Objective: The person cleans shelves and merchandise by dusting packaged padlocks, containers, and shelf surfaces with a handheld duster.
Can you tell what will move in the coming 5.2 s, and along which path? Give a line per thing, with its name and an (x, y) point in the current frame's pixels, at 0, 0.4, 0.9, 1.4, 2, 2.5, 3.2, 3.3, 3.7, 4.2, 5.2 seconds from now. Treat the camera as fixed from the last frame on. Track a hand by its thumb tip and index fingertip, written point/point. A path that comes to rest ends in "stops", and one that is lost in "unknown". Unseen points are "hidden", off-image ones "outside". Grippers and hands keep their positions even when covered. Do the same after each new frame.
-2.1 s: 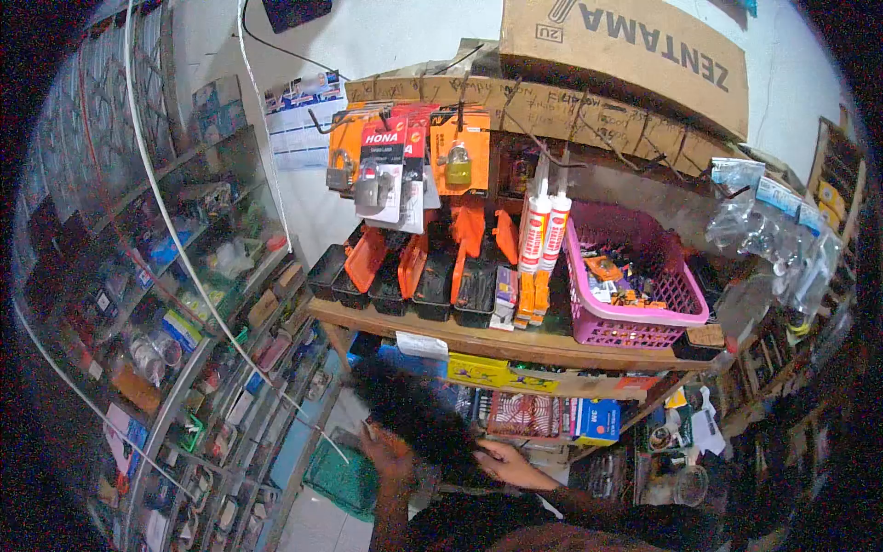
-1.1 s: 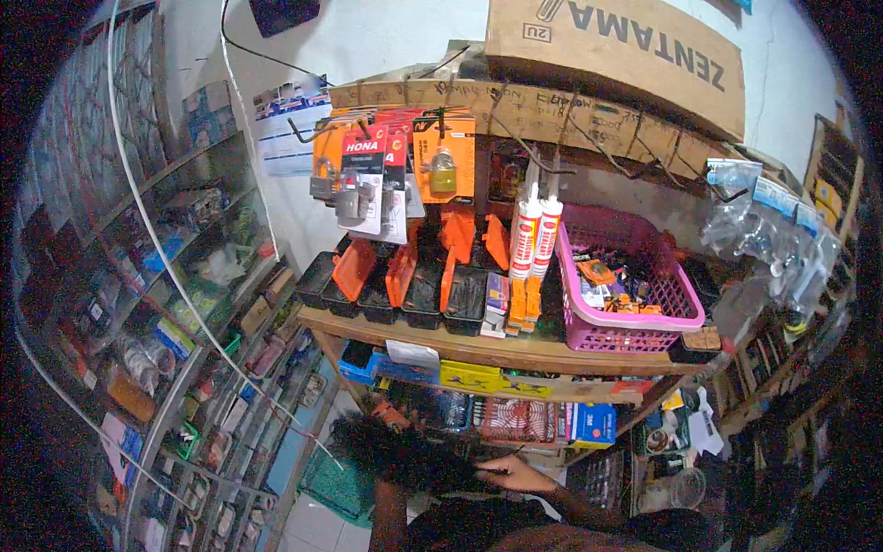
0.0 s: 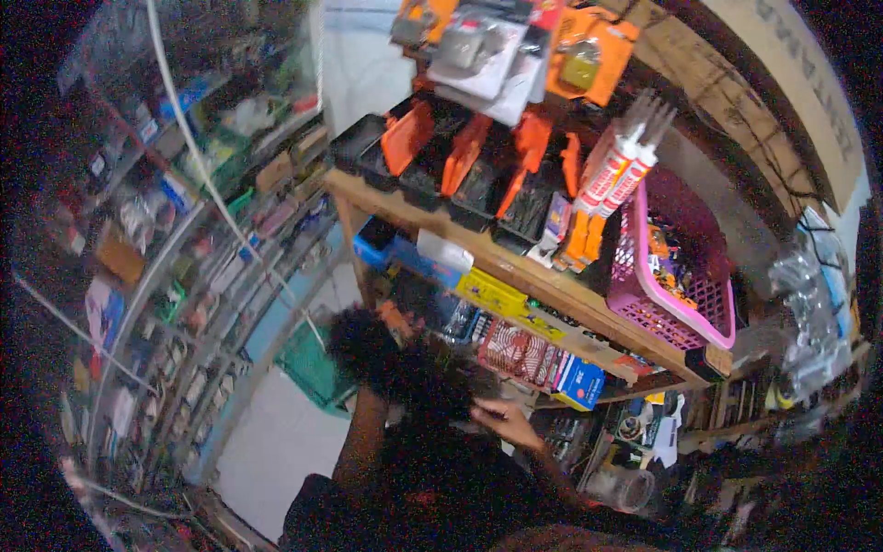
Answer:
black feather duster with pink handle: (411, 373) (427, 346) (418, 350) (417, 357) (409, 371) (412, 371) (410, 371) (412, 366) (411, 368) (408, 376) (421, 427)
brass padlock in orange pack: (395, 320) (374, 343) hidden hidden hidden hidden hidden hidden hidden hidden hidden
left hand: (363, 326)/(385, 313) (352, 327)/(381, 312) (345, 340)/(371, 317) (348, 333)/(376, 314) (343, 339)/(376, 316) (342, 349)/(376, 326) (350, 341)/(391, 321) (350, 342)/(391, 322) (346, 345)/(386, 326) (347, 352)/(385, 336) (357, 436)/(384, 413)
right hand: (476, 413)/(472, 403) (481, 408)/(482, 412) (474, 415)/(472, 409) (475, 422)/(476, 415) (474, 427)/(476, 422) (479, 427)/(479, 420) (475, 429)/(475, 420) (478, 429)/(481, 418) (476, 440)/(477, 421) (473, 443)/(474, 426) (491, 466)/(499, 471)

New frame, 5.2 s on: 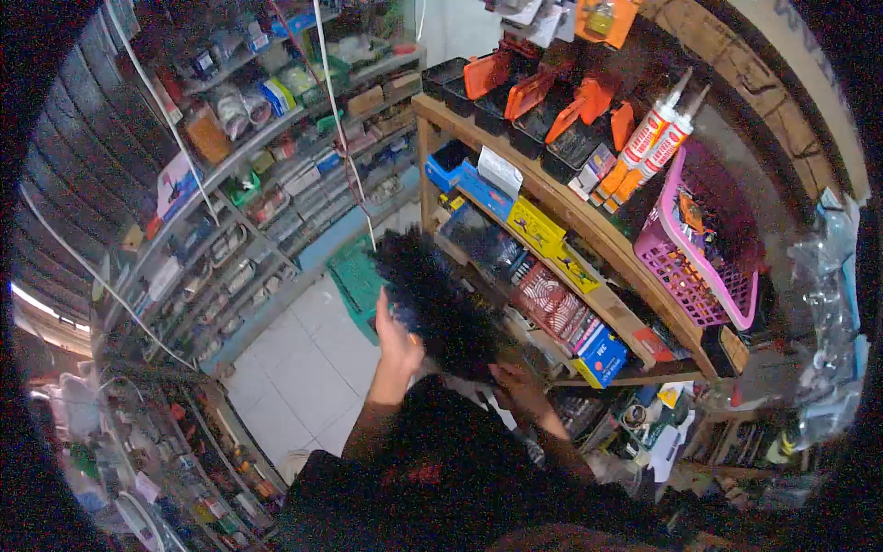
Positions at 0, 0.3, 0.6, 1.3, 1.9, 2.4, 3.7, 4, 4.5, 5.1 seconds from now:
black feather duster with pink handle: (440, 309) (445, 336) (444, 336) (513, 264) (440, 247) (458, 251) (521, 295) (521, 293) (499, 321) (507, 302)
brass padlock in orange pack: hidden hidden hidden (444, 234) hidden hidden (498, 281) (494, 281) (512, 274) (523, 263)
left hand: (382, 288)/(411, 278) (393, 312)/(424, 301) (413, 295)/(453, 288) (411, 208)/(455, 204) (408, 189)/(439, 189) (428, 191)/(460, 186) (485, 251)/(517, 249) (484, 248)/(511, 248) (488, 252)/(522, 253) (498, 247)/(530, 245)
right hand: (492, 370)/(497, 378) (491, 404)/(492, 413) (501, 406)/(497, 405) (518, 345)/(515, 355) (463, 323)/(463, 342) (493, 326)/(487, 341) (541, 365)/(530, 367) (545, 367)/(538, 364) stops

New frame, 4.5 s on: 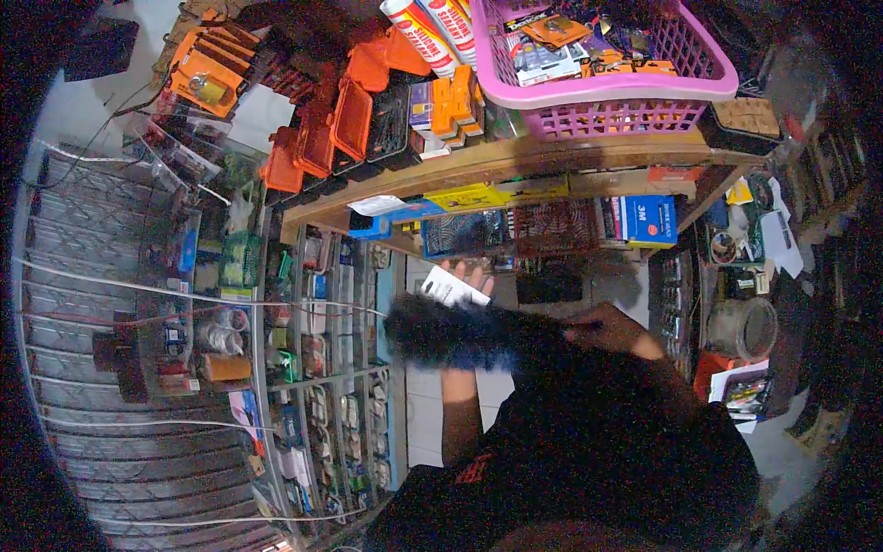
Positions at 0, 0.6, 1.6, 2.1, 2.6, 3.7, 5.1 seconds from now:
black feather duster with pink handle: (480, 337) (476, 311) (458, 351) (456, 348) (455, 337) (456, 348) (494, 274)
brass padlock in orange pack: (453, 290) (445, 279) (431, 312) (431, 308) (427, 296) hidden (457, 300)
left hand: (414, 297)/(443, 264) (408, 293)/(436, 257) (387, 324)/(413, 288) (395, 318)/(414, 285) (399, 311)/(420, 279) (395, 334)/(414, 302) (444, 297)/(444, 278)
right hand: (566, 334)/(560, 326) (565, 334)/(557, 323) (549, 358)/(546, 351) (548, 359)/(544, 354) (545, 360)/(543, 357) (543, 380)/(541, 376) (568, 325)/(565, 308)

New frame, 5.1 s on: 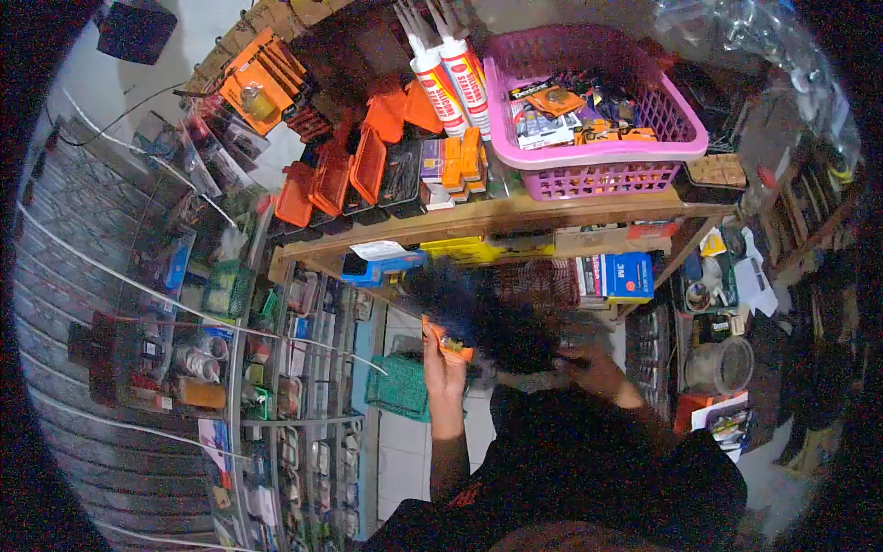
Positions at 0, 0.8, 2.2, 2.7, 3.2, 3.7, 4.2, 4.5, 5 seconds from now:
black feather duster with pink handle: (488, 317) (577, 60) (244, 141) (244, 141) (553, 73) (604, 28) (647, 26) (639, 24) (634, 20)
brass padlock in orange pack: (450, 344) (433, 320) (223, 132) (253, 99) stops
brass padlock in orange pack: (555, 101) (555, 101) (555, 101) (555, 101) (555, 101) (555, 101) (559, 104) (556, 101) (537, 61)
left hand: (437, 340)/(438, 323) (417, 319)/(421, 306) (156, 266)/(154, 228) (229, 296)/(229, 260) (403, 196)/(413, 168) (566, 96)/(559, 94) (551, 104)/(544, 91) (548, 106)/(541, 87) (535, 43)/(523, 37)
right hand: (556, 363)/(553, 349) (622, 108)/(606, 80) (209, 143)/(228, 137) (279, 128)/(307, 118) (624, 136)/(631, 112) (687, 53)/(652, 46) (704, 56)/(667, 48) (700, 58)/(664, 49) (672, 61)/(639, 59)

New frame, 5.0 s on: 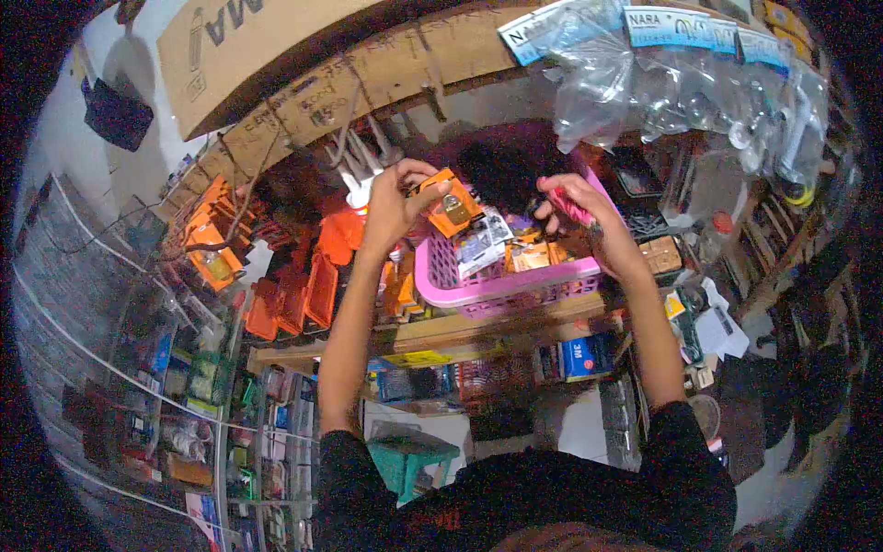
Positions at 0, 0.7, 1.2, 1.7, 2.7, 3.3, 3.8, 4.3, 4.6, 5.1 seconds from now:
black feather duster with pink handle: (510, 179) (457, 185) (438, 193) (437, 228) (340, 417) (353, 438) (347, 458) (360, 457) (351, 450) (359, 449)
brass padlock in orange pack: (448, 203) (453, 368) (455, 454) (444, 427) (337, 444) (333, 435) (330, 428) (335, 428) hidden hidden
left hand: (443, 187)/(434, 179) (454, 429)/(485, 432) (404, 429)/(443, 437) (410, 418)/(432, 414) (283, 438)/(299, 415) (291, 444)/(301, 425) (288, 447)/(296, 425) (294, 445)/(302, 424) (284, 446)/(293, 423) (292, 443)/(302, 421)
right hand: (574, 186)/(544, 187) (546, 209)/(532, 210) (536, 214)/(525, 208) (483, 383)/(508, 310) (407, 467)/(413, 457) (423, 469)/(419, 464) (411, 470)/(414, 470) (430, 468)/(434, 467) (415, 473)/(416, 469) (426, 472)/(428, 469)

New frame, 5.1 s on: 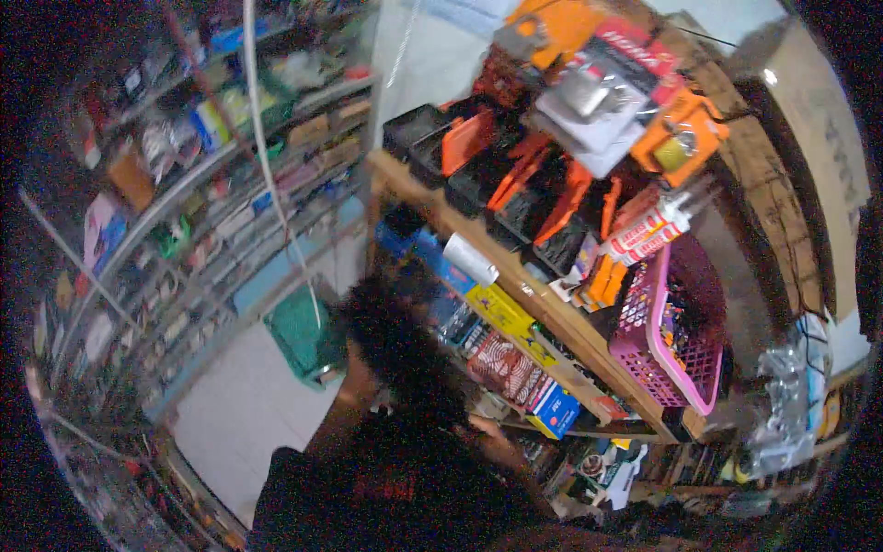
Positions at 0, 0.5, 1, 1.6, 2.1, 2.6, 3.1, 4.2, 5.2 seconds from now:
black feather duster with pink handle: (406, 359) (416, 344) (421, 353) (418, 332) (366, 334) (355, 314) (375, 308) (336, 328) (333, 311)
brass padlock in orange pack: hidden hidden hidden hidden hidden hidden (307, 291) (315, 275) (253, 305)
left hand: (357, 302)/(396, 289) (366, 304)/(406, 298) (377, 298)/(419, 301) (366, 294)/(404, 294) (337, 279)/(375, 272) (314, 285)/(345, 282) (290, 257)/(326, 249) (279, 257)/(316, 250) (238, 280)/(266, 261)
right hand: (460, 432)/(454, 427) (456, 429)/(448, 419) (457, 423)/(448, 416) (455, 408)/(446, 400) (417, 406)/(408, 403) (394, 398)/(405, 373) (402, 395)/(400, 383) (401, 382)/(401, 385) (377, 387)/(379, 391)

